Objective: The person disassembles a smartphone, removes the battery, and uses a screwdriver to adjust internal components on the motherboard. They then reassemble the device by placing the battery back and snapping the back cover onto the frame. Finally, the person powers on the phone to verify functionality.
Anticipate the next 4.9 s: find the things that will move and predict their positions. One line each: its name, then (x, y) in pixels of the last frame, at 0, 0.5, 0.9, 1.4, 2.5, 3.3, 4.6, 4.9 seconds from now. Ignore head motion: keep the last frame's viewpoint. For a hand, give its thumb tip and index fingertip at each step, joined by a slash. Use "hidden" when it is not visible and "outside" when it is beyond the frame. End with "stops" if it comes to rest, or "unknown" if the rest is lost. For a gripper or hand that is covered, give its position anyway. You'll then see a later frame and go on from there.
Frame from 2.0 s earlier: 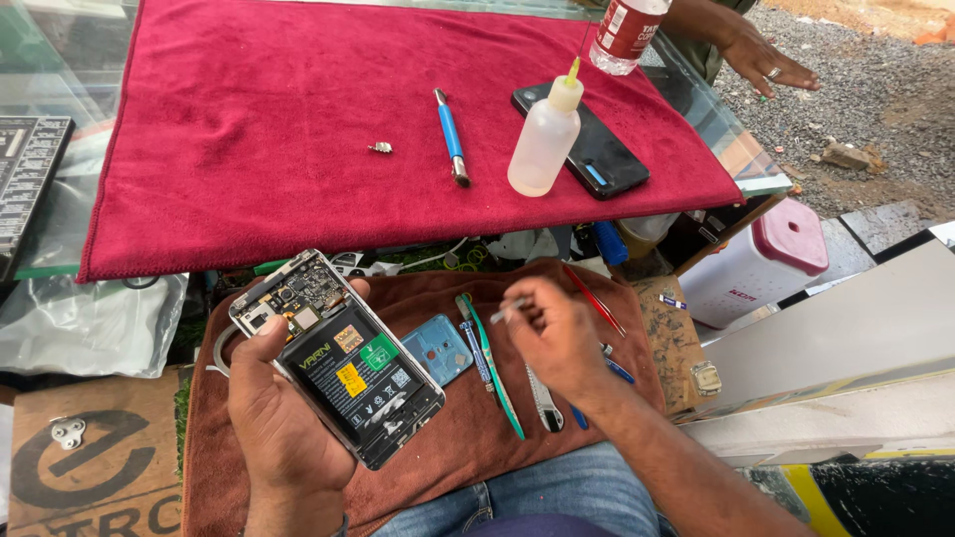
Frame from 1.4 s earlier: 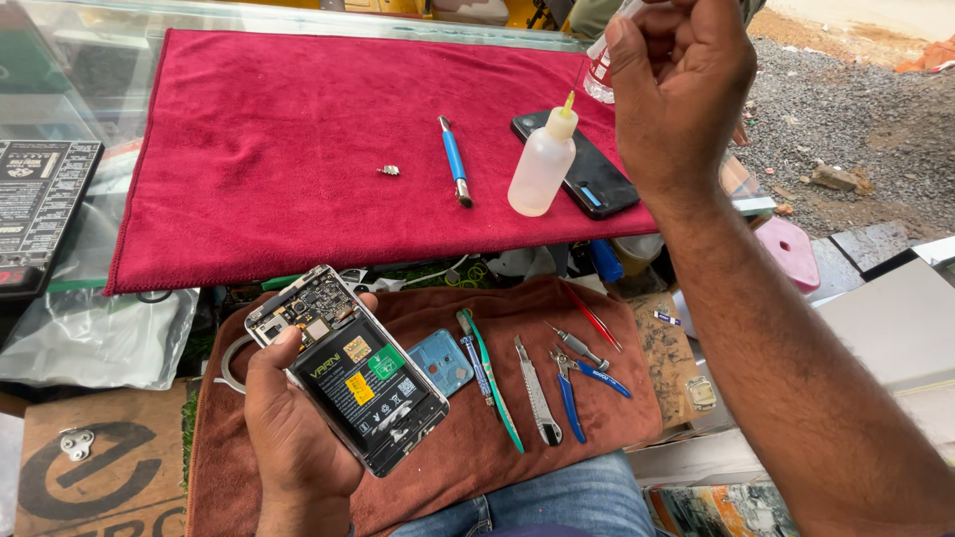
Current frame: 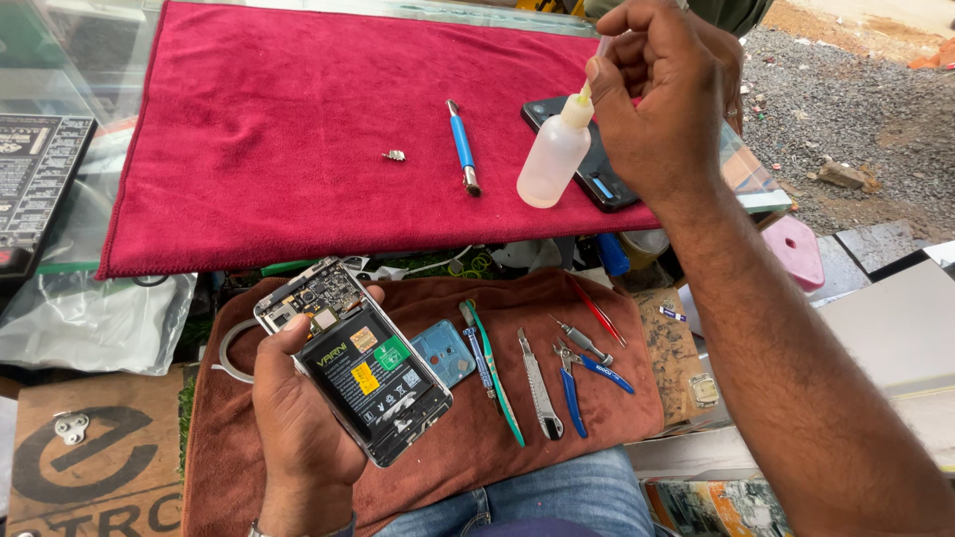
smartphone body with battery: (352, 361) (270, 330) (273, 333) (272, 332) (289, 332) (302, 332) (394, 372) (393, 372)
light blue phone back cover: (439, 357) (439, 357) (439, 357) (439, 357) (427, 363) (430, 361) (511, 287) (522, 292)
left hand: (293, 317)/(341, 285) (153, 318)/(227, 253) (151, 318)/(220, 258) (158, 319)/(225, 262) (188, 314)/(250, 261) (176, 317)/(248, 260) (388, 342)/(393, 322) (388, 348)/(359, 308)
right hand: (598, 57)/(606, 36) (514, 246)/(527, 215) (410, 388)/(413, 383) (418, 384)/(437, 384) (428, 373)/(425, 369) (482, 349)/(467, 311) (542, 314)/(554, 312) (560, 321)/(565, 319)

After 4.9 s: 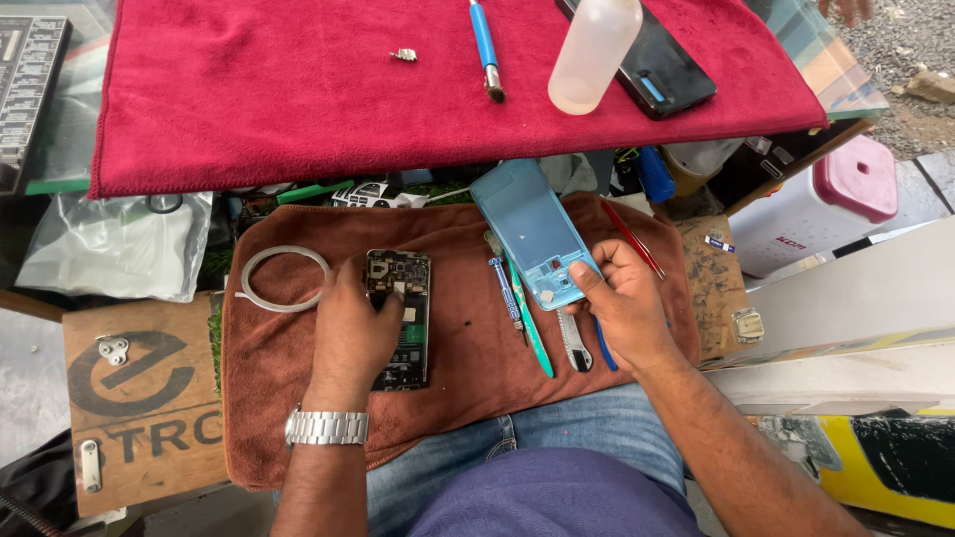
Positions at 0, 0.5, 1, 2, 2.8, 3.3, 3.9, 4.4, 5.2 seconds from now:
smartphone body with battery: (400, 319) (347, 315) stops
light blue phone back cover: (536, 234) (476, 295) (414, 301) (395, 300) (394, 298) (401, 299) (411, 301) (420, 302) (419, 302)
small metal blade: hidden (535, 273) (535, 273) (542, 279) (492, 343) (490, 350) (483, 360) (484, 356) (489, 351)
small gray square pad: (546, 295) (513, 327) (468, 372) (458, 370) (461, 366) (463, 369) (470, 368) (468, 363) (476, 356)
left hand: (393, 295)/(362, 253) (377, 240)/(449, 236) (272, 262)/(395, 213) (230, 279)/(356, 205) (229, 300)/(360, 210) (246, 299)/(382, 214) (273, 298)/(392, 219) (304, 302)/(405, 226) (302, 296)/(405, 227)
right hand: (577, 266)/(582, 264) (533, 307)/(528, 300) (556, 280)/(560, 277) (542, 291)/(541, 267) (517, 357)/(509, 336) (511, 361)/(503, 346) (503, 366)/(494, 359) (506, 366)/(497, 359) (512, 358)/(503, 352)

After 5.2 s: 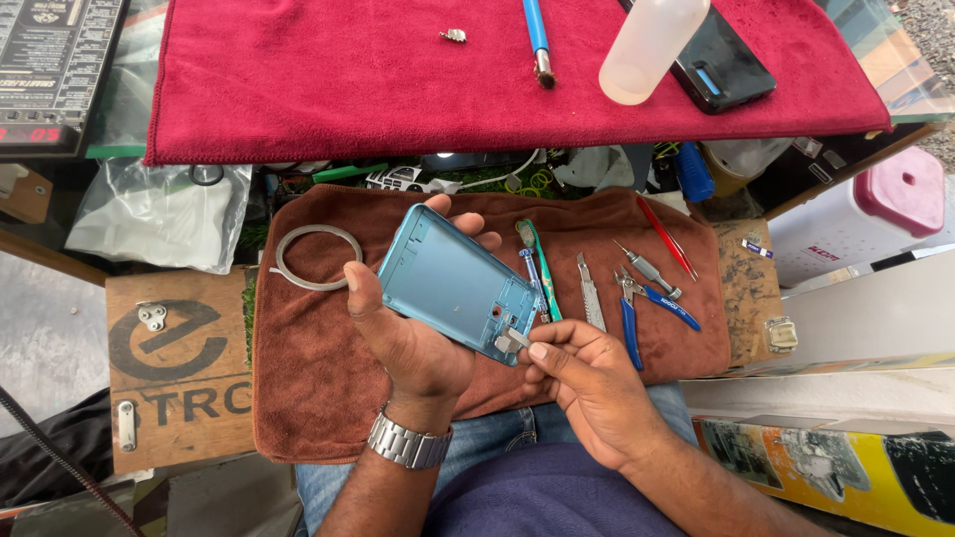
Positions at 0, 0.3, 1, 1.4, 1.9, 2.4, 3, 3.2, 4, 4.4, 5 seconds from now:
light blue phone back cover: (457, 283) (441, 278) (427, 272) (443, 279) (462, 288) (471, 287) (453, 294) (455, 290) (454, 295) (451, 287) (458, 296)
small metal blade: (519, 339) (528, 352) (603, 183) (558, 293) (492, 311) (490, 332) (589, 260) (587, 256) hidden hidden (557, 181)
small gray square pad: (504, 343) (516, 364) hidden hidden hidden hidden hidden hidden hidden hidden hidden
left hand: (345, 270)/(445, 207) (325, 265)/(422, 200) (310, 259)/(406, 197) (317, 256)/(414, 198) (369, 268)/(458, 210) (392, 250)/(464, 212) (364, 253)/(436, 218) (364, 245)/(437, 216) (370, 248)/(439, 223) (368, 240)/(435, 217) (380, 242)/(449, 225)
right hand: (541, 347)/(532, 341) (549, 358)/(521, 339) (613, 196)/(613, 182) (574, 290)/(563, 277) (501, 331)/(496, 314) (508, 343)/(494, 341) (590, 266)/(588, 256) (593, 271)/(583, 253) (555, 172)/(564, 180) (541, 180)/(545, 185) (561, 196)/(559, 192)

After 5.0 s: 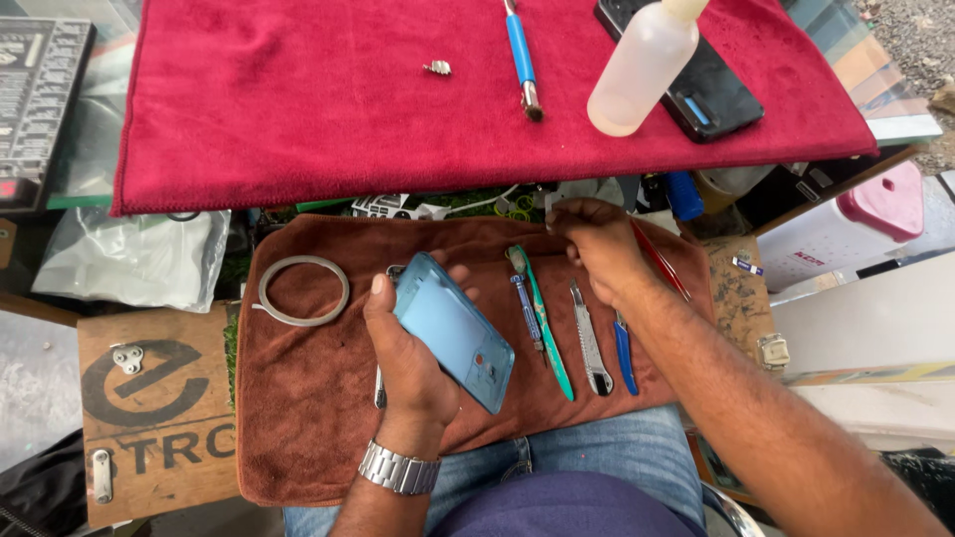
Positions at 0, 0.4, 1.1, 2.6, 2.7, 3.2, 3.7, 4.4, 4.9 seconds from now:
smartphone body with battery: (384, 351) (384, 351) (384, 351) (384, 351) (384, 351) (384, 351) (408, 349) (430, 347) (444, 353)
light blue phone back cover: (454, 331) (482, 348) (487, 355) (494, 363) (487, 358) (478, 357) (486, 348) (650, 376) (619, 526)
small metal blade: (549, 207) (510, 260) (530, 275) hidden hidden (564, 307) stops
left hand: (373, 280)/(443, 258) (419, 279)/(499, 267) (429, 279)/(507, 275) (436, 285)/(504, 270) (427, 283)/(494, 267) (410, 284)/(485, 271) (398, 288)/(479, 261) (450, 348)/(396, 278) (456, 342)/(391, 264)
right hand: (553, 223)/(552, 218) (519, 272)/(508, 270) (535, 289)/(532, 285) (543, 311)/(542, 301) (541, 342)/(538, 336) (590, 302)/(587, 262) (540, 394)/(510, 357) (659, 338)/(666, 310) outside/(596, 491)

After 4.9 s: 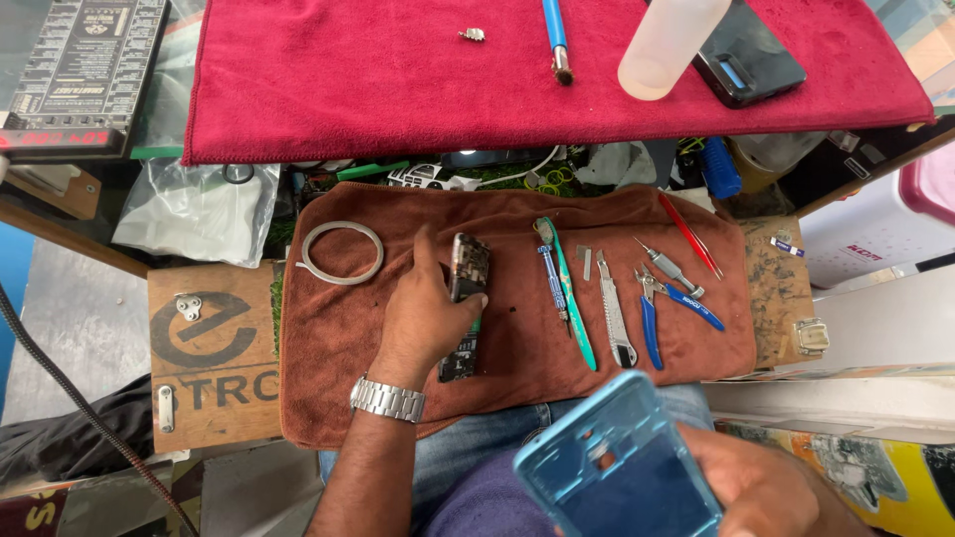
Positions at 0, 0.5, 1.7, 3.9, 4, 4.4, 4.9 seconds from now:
smartphone body with battery: (466, 307) (501, 303) (510, 292) hidden hidden (547, 343) (612, 347)
light blue phone back cover: (627, 474) (685, 426) (502, 284) hidden hidden (543, 332) (607, 301)
left hand: (479, 305)/(420, 226) (430, 244)/(531, 237) (467, 267)/(523, 269) (455, 297)/(442, 306) (470, 299)/(457, 307) (507, 331)/(506, 303) (545, 300)/(569, 272)
right hand: (738, 513)/(607, 443) (800, 446)/(601, 408) (528, 342)/(522, 320) unknown

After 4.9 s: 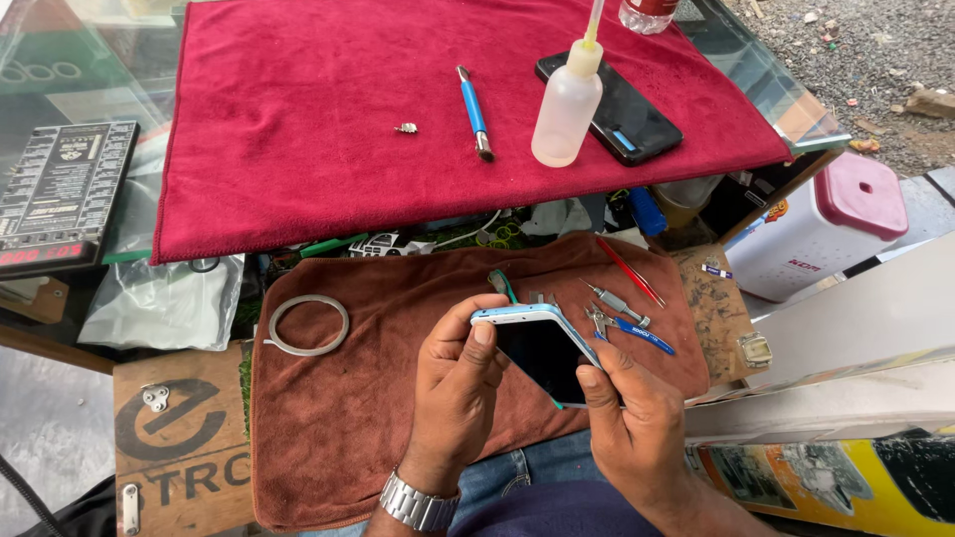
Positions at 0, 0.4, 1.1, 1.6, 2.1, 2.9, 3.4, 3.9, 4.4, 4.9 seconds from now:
smartphone body with battery: (543, 355) (565, 355) (577, 364) (564, 370) (565, 362) (546, 336) (539, 332) (467, 370) (465, 362) (446, 355)
light blue phone back cover: (540, 319) (565, 351) (577, 360) (566, 357) (567, 347) (549, 314) (543, 310) (467, 370) (465, 362) (446, 355)
left hand: (485, 324)/(506, 299) (537, 355)/(550, 333) (523, 364)/(539, 341) (519, 358)/(523, 337) (510, 344)/(501, 328) (441, 328)/(448, 315) (494, 349)/(494, 330) (410, 322)/(475, 297) (448, 367)/(471, 302) (412, 359)/(449, 292)
right hand: (582, 368)/(578, 341) (570, 369)/(583, 329) (572, 382)/(583, 344) (568, 369)/(580, 350) (584, 358)/(597, 337) (615, 336)/(626, 323) (588, 365)/(623, 326) (516, 453)/(505, 412) (508, 457)/(500, 391) (505, 421)/(507, 356)

